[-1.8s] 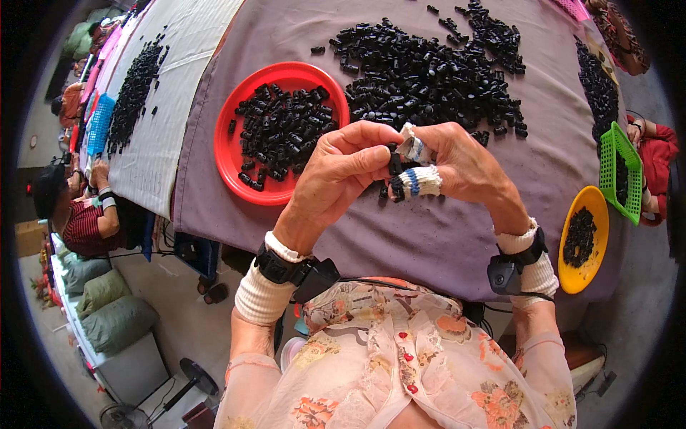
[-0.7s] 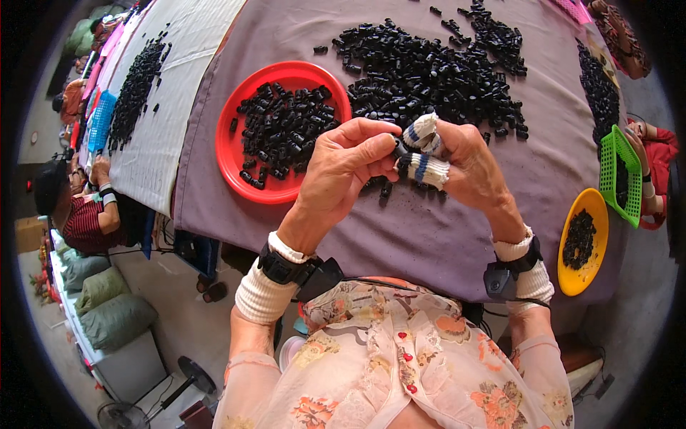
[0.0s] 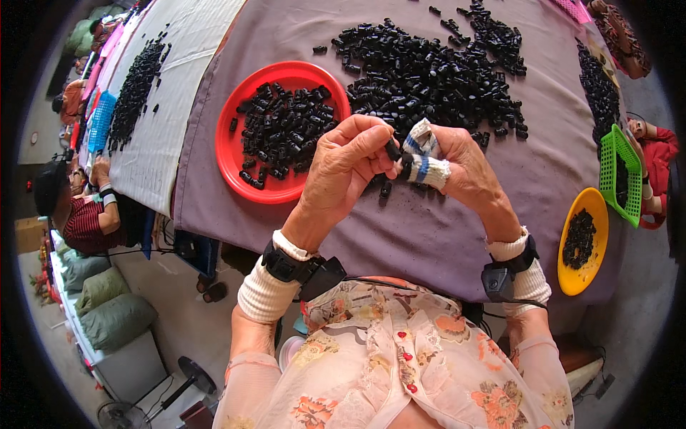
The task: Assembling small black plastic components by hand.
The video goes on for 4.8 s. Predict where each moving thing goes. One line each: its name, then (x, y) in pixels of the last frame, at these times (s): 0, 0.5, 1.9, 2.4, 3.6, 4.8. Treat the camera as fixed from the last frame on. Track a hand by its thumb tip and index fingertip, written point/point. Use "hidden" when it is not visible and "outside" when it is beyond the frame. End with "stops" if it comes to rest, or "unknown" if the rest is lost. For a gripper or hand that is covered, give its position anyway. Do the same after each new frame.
left hand: (374, 130)/(385, 126) (380, 135)/(396, 126) (381, 138)/(395, 131) (381, 141)/(396, 134) (374, 142)/(391, 131) (381, 144)/(392, 136)
right hand: (398, 166)/(409, 159) (391, 177)/(404, 159) (389, 183)/(405, 162) (387, 183)/(402, 164) (389, 177)/(400, 159) (389, 185)/(404, 171)

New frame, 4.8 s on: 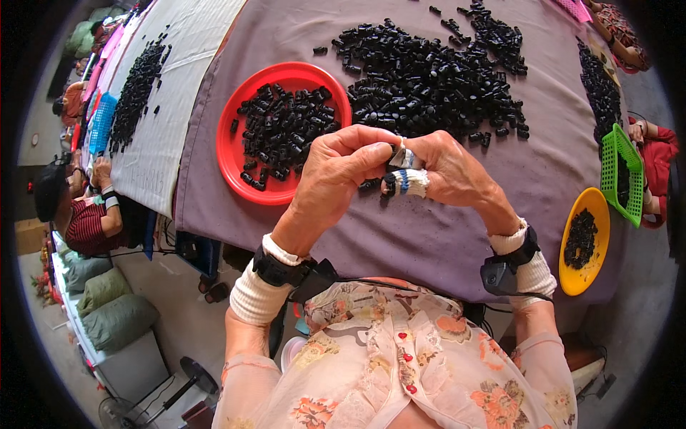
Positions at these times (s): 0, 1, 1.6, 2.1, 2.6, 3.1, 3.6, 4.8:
small black plastic component: (392, 162) (364, 146) hidden hidden hidden hidden hidden hidden
left hand: (383, 146)/(394, 137) (350, 135)/(359, 125) (60, 181)/(127, 37) (143, 246)/(196, 104) (222, 258)/(248, 161) (252, 227)/(268, 162) (305, 165)/(315, 119) (387, 173)/(389, 155)
right hand: (391, 186)/(407, 172) (392, 181)/(405, 166) (417, 169)/(429, 165) (417, 174)/(411, 164) (402, 185)/(405, 174) (407, 177)/(406, 165) (396, 179)/(402, 171) (415, 152)/(427, 149)

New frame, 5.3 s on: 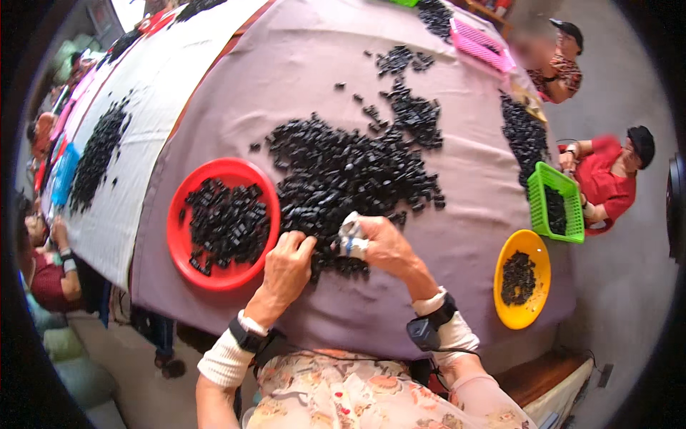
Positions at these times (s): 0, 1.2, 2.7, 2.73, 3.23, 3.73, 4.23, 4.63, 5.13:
small black plastic component: hidden (311, 242) (315, 248) (314, 247) (316, 249) (315, 247) (320, 255) stops
left hand: (308, 251)/(313, 241) (302, 243)/(304, 229) (302, 244)/(311, 231) (302, 244)/(311, 231) (302, 239)/(312, 228) (302, 240)/(313, 230) (307, 244)/(318, 234) (308, 244)/(319, 236) (312, 247)/(321, 239)
right hand: (342, 243)/(345, 242) (321, 252)/(321, 238) (319, 263)/(325, 252) (319, 262)/(324, 251) (322, 261)/(324, 252) (320, 266)/(325, 255) (321, 273)/(329, 254) (317, 273)/(328, 255) (316, 274)/(325, 259)

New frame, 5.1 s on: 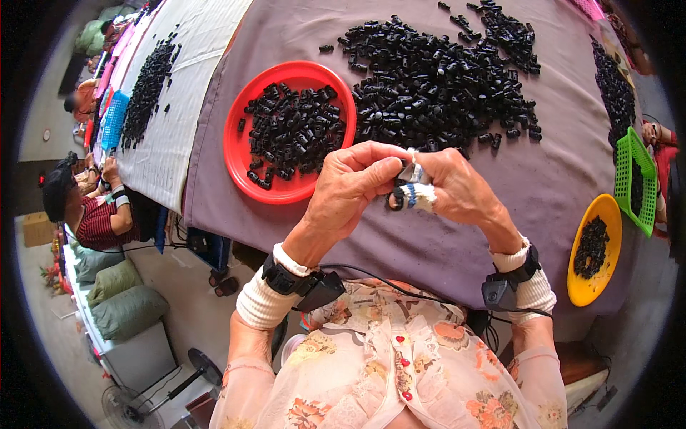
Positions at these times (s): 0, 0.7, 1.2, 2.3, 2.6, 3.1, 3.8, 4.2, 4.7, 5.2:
small black plastic component: (401, 178) (401, 174) (401, 177) (401, 170) (398, 166) (393, 166) (397, 174) stops

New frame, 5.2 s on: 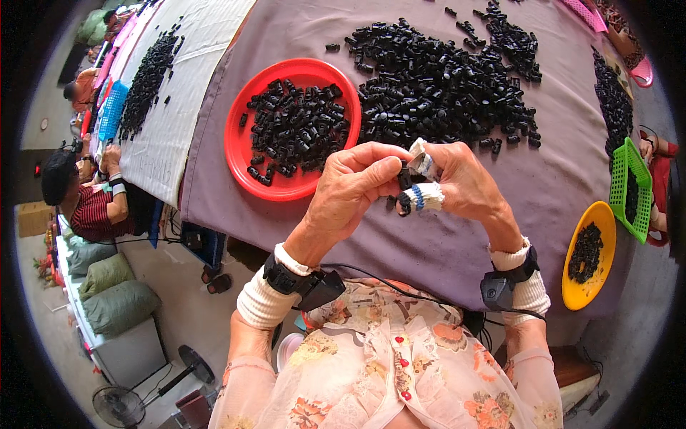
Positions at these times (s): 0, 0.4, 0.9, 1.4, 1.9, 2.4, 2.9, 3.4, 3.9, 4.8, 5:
small black plastic component: (404, 177) (404, 179) (402, 177) (402, 181) (400, 170) (364, 160) hidden hidden hidden hidden hidden
left hand: (391, 160)/(405, 153) (393, 161)/(405, 154) (391, 160)/(403, 153) (396, 164)/(405, 157) (390, 158)/(402, 151) (358, 148)/(361, 141) (387, 150)/(382, 119) (417, 153)/(420, 145) (401, 150)/(409, 141) (406, 151)/(412, 137) (399, 149)/(407, 134)
right hand: (399, 199)/(418, 177) (397, 201)/(412, 177) (397, 199)/(413, 175) (397, 199)/(406, 182) (398, 192)/(412, 178) (399, 189)/(408, 174) (454, 152)/(462, 152) (463, 166)/(468, 163) (427, 162)/(432, 154) (429, 161)/(434, 141) (425, 176)/(431, 153)

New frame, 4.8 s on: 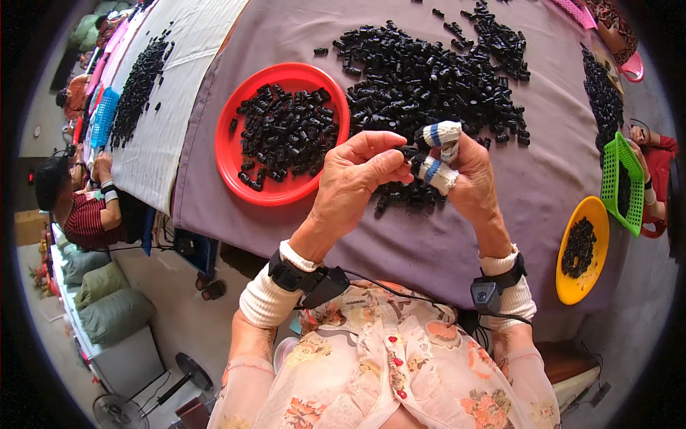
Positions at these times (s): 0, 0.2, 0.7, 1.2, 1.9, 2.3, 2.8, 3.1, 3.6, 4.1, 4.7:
small black plastic component: (407, 153) (405, 157) (410, 173) (407, 179) (403, 183) (403, 170) (400, 178) (400, 180) (400, 165) (404, 170) (396, 169)
left hand: (395, 154)/(401, 140) (387, 152)/(396, 137) (395, 163)/(407, 148) (398, 165)/(407, 152) (397, 168)/(406, 159) (391, 155)/(404, 144) (389, 162)/(399, 152) (391, 163)/(400, 154) (392, 165)/(397, 147) (396, 162)/(396, 153) (387, 157)/(396, 148)
right hand: (418, 163)/(422, 143) (414, 178)/(419, 155) (409, 194)/(421, 175) (401, 200)/(418, 178) (398, 195)/(408, 182) (396, 195)/(415, 179) (395, 201)/(413, 180) (394, 199)/(411, 182) (399, 189)/(411, 170) stops

